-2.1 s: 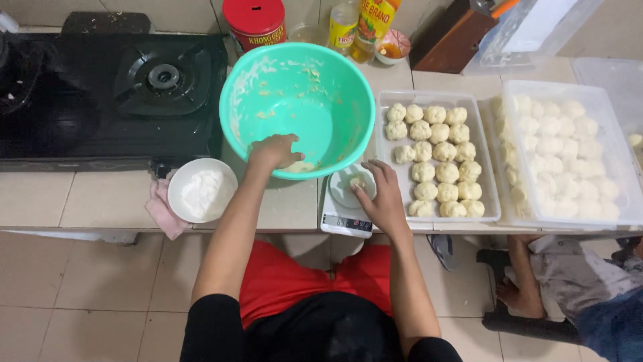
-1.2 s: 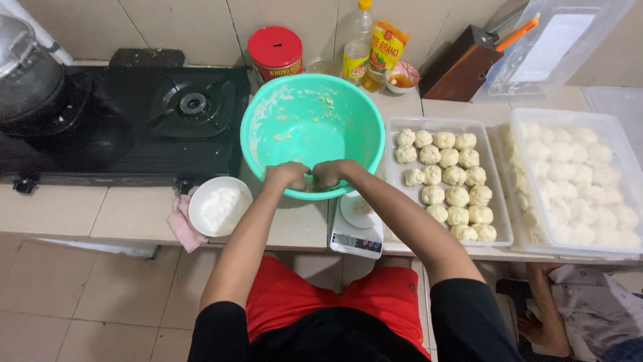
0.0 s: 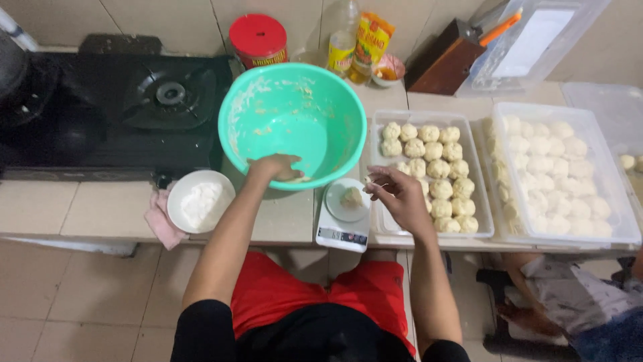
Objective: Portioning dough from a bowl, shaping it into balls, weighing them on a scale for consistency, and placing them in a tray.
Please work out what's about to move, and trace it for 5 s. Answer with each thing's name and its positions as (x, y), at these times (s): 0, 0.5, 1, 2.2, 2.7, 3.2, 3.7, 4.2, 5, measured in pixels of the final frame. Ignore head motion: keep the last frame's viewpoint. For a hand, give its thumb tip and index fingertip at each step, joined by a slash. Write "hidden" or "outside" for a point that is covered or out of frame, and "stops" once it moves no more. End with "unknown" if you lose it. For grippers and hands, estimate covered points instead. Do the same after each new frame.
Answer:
small dough ball: (351, 198) (351, 198) (353, 194) (322, 188) (323, 186) (315, 199) (340, 208) (321, 207) (412, 206)
left hand: (304, 174)/(300, 158) (305, 167)/(299, 152) (305, 166)/(299, 151) (314, 159)/(331, 144) (278, 164)/(323, 159) (310, 160)/(339, 158) (298, 189)/(325, 163) (308, 184)/(327, 176) (282, 165)/(299, 148)
right hand: (370, 189)/(371, 171) (366, 182)/(363, 178) (365, 187)/(366, 177) (335, 190)/(338, 162) (346, 212)/(339, 167) (319, 240)/(313, 175) (332, 210)/(338, 191) (338, 243)/(338, 179) (411, 188)/(420, 173)

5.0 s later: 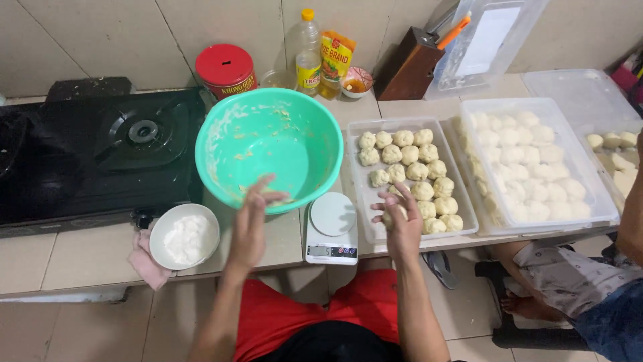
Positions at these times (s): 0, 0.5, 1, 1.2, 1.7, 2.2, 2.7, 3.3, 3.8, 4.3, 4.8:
small dough ball: (394, 215) (321, 227) (249, 172) (250, 174) (251, 174) (254, 172) (261, 173) (261, 171) (259, 171) (247, 162) (315, 188)
left hand: (254, 195)/(272, 175) (341, 221)/(337, 214) (262, 156)/(260, 158) (261, 154)/(262, 162) (261, 155)/(262, 165) (264, 155)/(264, 165) (272, 156)/(270, 163) (272, 158)/(270, 163) (273, 168)/(268, 161) (257, 149)/(255, 146) (252, 165)/(268, 144)
right hand: (389, 200)/(396, 183) (382, 212)/(349, 181) (378, 188)/(370, 178) (378, 182)/(374, 179) (365, 182)/(371, 168) (366, 157)/(362, 146) (363, 164)/(362, 155) (367, 157)/(366, 145) (376, 187)/(368, 173) (369, 168)/(369, 151) (302, 178)/(305, 184)

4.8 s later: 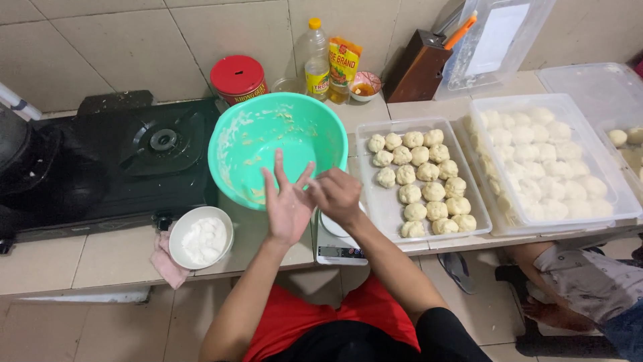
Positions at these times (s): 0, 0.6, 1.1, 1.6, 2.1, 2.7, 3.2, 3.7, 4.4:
green plastic mixing bowl: (278, 152) (278, 152) (278, 152) (278, 152) (274, 167) (274, 164) (278, 164) (275, 160) (279, 158)
small dough ball: (323, 191) (305, 199) (397, 175) (394, 187) (392, 196) stops
lump of dough: (285, 196) (285, 196) (285, 196) (285, 196) (285, 196) (248, 202) (265, 209) (260, 201) (269, 200)
left hand: (261, 170)/(277, 150) (278, 175)/(312, 170) (298, 191)/(299, 175) (288, 194)/(286, 205) (262, 151)/(263, 150) (265, 158)/(267, 159) (257, 160)/(254, 165) (242, 152)/(221, 132) (243, 150)/(217, 133)
right hand: (309, 182)/(313, 188) (306, 224)/(295, 185) (376, 171)/(383, 158) (391, 208)/(385, 193) (314, 185)/(308, 176) (262, 216)/(272, 209) (270, 214)/(270, 201) (270, 212)/(265, 205) (256, 214)/(269, 211)

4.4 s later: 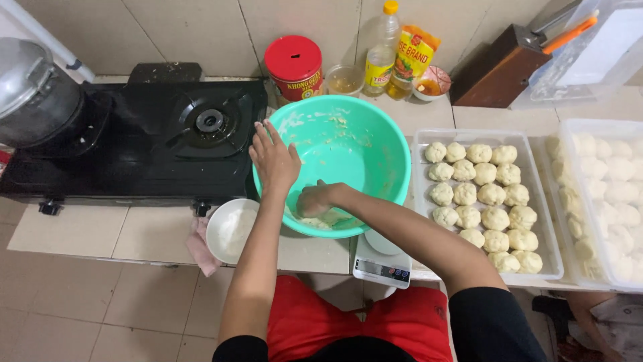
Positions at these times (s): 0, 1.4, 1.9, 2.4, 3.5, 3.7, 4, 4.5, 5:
lump of dough: (318, 218) (328, 204) (331, 202) (327, 213) (344, 204) (330, 209) (335, 214) (338, 177) (307, 157)
left hand: (291, 147)/(266, 124) (303, 146)/(269, 118) (304, 149)/(269, 120) (305, 151)/(270, 120) (306, 156)/(271, 122) (307, 157)/(272, 123) (307, 151)/(271, 122) (329, 150)/(323, 144) (308, 136)/(295, 142)
right hand: (294, 214)/(306, 211) (302, 215)/(302, 212) (304, 218)/(299, 206) (310, 223)/(311, 216) (326, 210)/(308, 183) (318, 207)/(307, 191) (317, 194)/(318, 184) (326, 150)/(325, 122) (320, 207)/(300, 192)

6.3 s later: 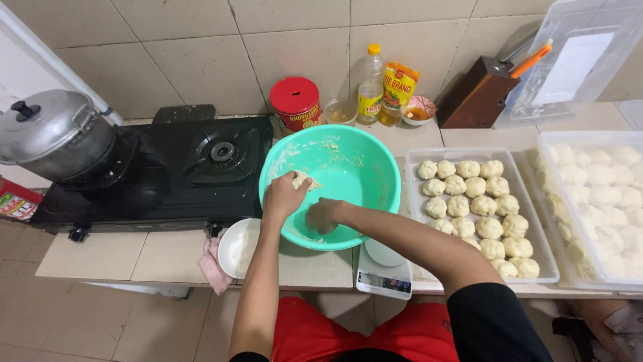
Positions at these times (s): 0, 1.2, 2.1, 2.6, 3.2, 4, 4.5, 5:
lump of dough: (302, 181) (298, 182) (304, 175) (319, 171) (316, 170) (312, 167) (294, 160) (305, 166)
small piece of dough: hidden hidden hidden hidden hidden hidden (363, 140) (347, 156)
left hand: (310, 180)/(297, 178) (305, 184)/(296, 185) (296, 149)/(310, 166) (312, 150)/(313, 155) (329, 168)/(323, 166) (323, 162)/(317, 163) (300, 154)/(292, 156) (296, 146)/(302, 159)
right hand: (319, 231)/(315, 228) (331, 241)/(321, 233) (320, 172)/(321, 168) (319, 182)/(316, 156) (329, 176)/(326, 165) (328, 178)/(329, 182) (357, 138)/(354, 141) (333, 164)/(333, 141)

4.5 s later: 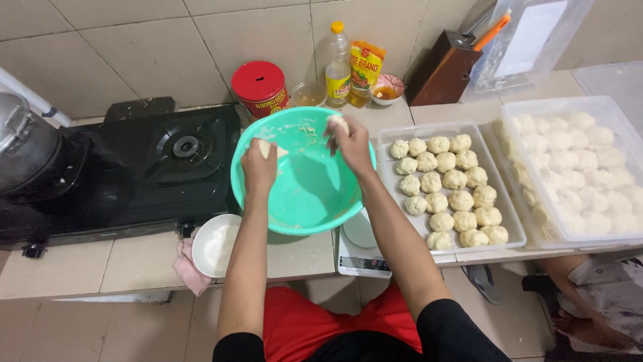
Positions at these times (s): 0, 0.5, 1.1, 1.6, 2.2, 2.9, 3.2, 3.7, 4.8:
lump of dough: (268, 150) (281, 155) (301, 156) (292, 154) (276, 146) (288, 159) (288, 161) (289, 162) (274, 148)
small piece of dough: (338, 125) (323, 142) (321, 146) (319, 149) (349, 123) (332, 134) (333, 139) (338, 141) (371, 223)
left hand: (274, 144)/(266, 146) (269, 136)/(277, 148) (309, 146)/(302, 143) (300, 145)/(296, 147) (279, 136)/(274, 141) (286, 140)/(287, 153) (287, 141)/(287, 155) (291, 145)/(289, 156) (284, 139)/(278, 136)
right hand: (332, 123)/(329, 126) (309, 152)/(308, 127) (297, 170)/(294, 149) (312, 152)/(312, 160) (361, 106)/(345, 113) (328, 129)/(330, 120) (329, 123)/(326, 128) (322, 134)/(332, 120) (368, 238)/(375, 197)

